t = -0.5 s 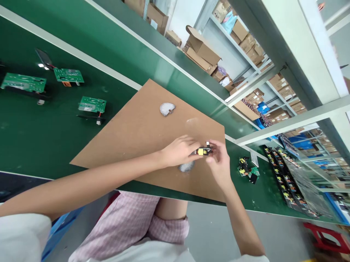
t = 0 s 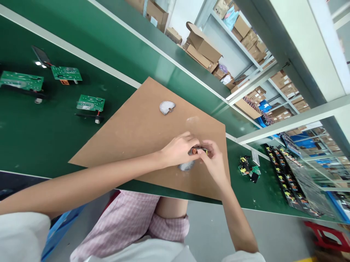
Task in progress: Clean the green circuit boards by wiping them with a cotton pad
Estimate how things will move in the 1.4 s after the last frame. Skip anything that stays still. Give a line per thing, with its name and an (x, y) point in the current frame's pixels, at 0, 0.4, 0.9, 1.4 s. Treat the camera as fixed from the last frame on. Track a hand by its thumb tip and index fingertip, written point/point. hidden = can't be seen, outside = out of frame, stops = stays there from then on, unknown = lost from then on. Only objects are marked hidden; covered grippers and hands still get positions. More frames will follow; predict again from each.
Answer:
green circuit board with black panel: (199, 151) (198, 154) (198, 163) (193, 162)
left hand: (201, 153)/(195, 151) (202, 159)/(198, 151) (187, 175)/(194, 151) (186, 172)/(194, 151)
right hand: (199, 151)/(202, 143) (203, 147)/(200, 153) (196, 162)/(197, 162) (192, 161)/(193, 162)

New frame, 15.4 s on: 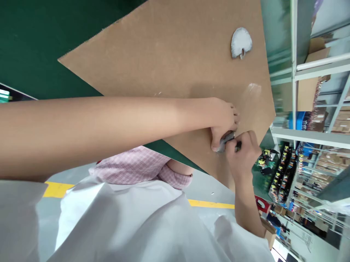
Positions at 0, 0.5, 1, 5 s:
green circuit board with black panel: (236, 144) (237, 142) (230, 149) (230, 150)

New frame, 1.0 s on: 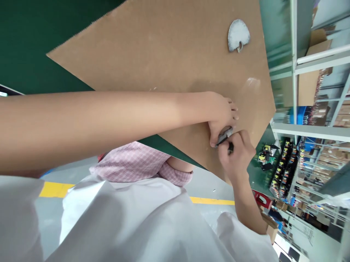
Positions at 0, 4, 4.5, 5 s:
green circuit board with black panel: (229, 145) (229, 146) (239, 137) (237, 143)
right hand: (231, 138)/(230, 143) (231, 139)/(230, 143) (235, 138)/(233, 142) (242, 142)/(238, 145)

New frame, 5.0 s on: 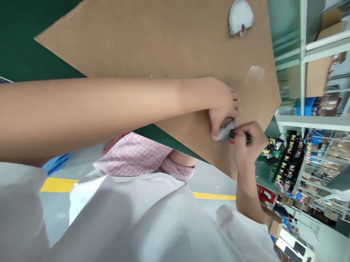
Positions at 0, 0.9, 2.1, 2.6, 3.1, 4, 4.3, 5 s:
green circuit board with black panel: (240, 136) (278, 149) (278, 154) stops
green circuit board with black panel: hidden outside outside outside outside (243, 80) (244, 88) (243, 104)
right hand: (245, 135)/(241, 138) (296, 151)/(286, 149) (288, 103)/(285, 92) unknown

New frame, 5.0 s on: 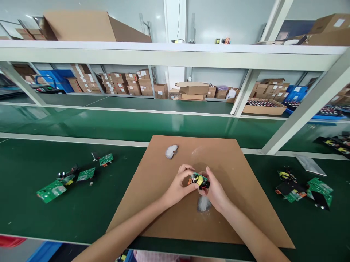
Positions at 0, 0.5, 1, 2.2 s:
green circuit board with black panel: (200, 180) (194, 174) (196, 174) (193, 180)
left hand: (199, 186)/(196, 181) (195, 181)/(192, 179) (193, 176)/(196, 183) (193, 185)/(200, 191)
right hand: (205, 168)/(198, 179) (206, 168)/(202, 165) (197, 181)/(199, 162) (189, 191)/(195, 168)

